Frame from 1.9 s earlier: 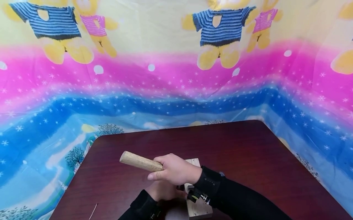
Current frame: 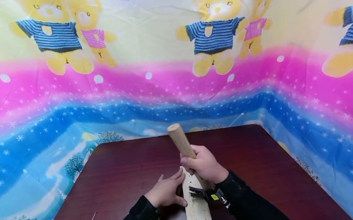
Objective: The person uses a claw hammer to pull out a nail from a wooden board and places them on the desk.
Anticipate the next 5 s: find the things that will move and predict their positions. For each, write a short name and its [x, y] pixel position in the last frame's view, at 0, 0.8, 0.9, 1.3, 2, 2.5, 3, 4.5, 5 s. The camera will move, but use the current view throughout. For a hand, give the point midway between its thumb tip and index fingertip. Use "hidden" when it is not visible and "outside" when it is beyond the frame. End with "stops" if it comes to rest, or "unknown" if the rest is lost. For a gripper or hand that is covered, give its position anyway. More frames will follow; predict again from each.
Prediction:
claw hammer with wooden handle: [191, 158] [218, 152] [218, 150] [240, 125] [255, 113] [251, 115] [242, 123] [239, 134] [241, 136]
thin metal nail: hidden [195, 192] [194, 189] [193, 157] [196, 147] [195, 152] [194, 157] hidden hidden
left hand: [188, 189] [187, 187] [187, 187] [187, 187] [189, 160] [201, 157] [196, 159] unknown
right hand: [180, 163] [213, 144] [216, 140] [244, 113] [263, 102] [258, 107] [249, 112] [245, 121] [246, 124]

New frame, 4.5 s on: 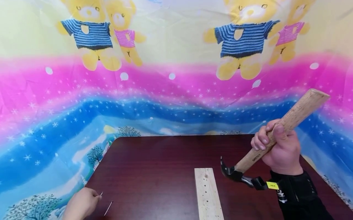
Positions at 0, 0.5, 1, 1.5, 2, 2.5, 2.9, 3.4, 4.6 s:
claw hammer with wooden handle: [267, 143] [269, 145] [264, 144] [238, 144] [222, 145] [213, 149] [195, 157] [177, 171] [168, 189]
right hand: [274, 130] [277, 133] [271, 131] [238, 131] [217, 136] [208, 132] [233, 121] [242, 117] [249, 121]

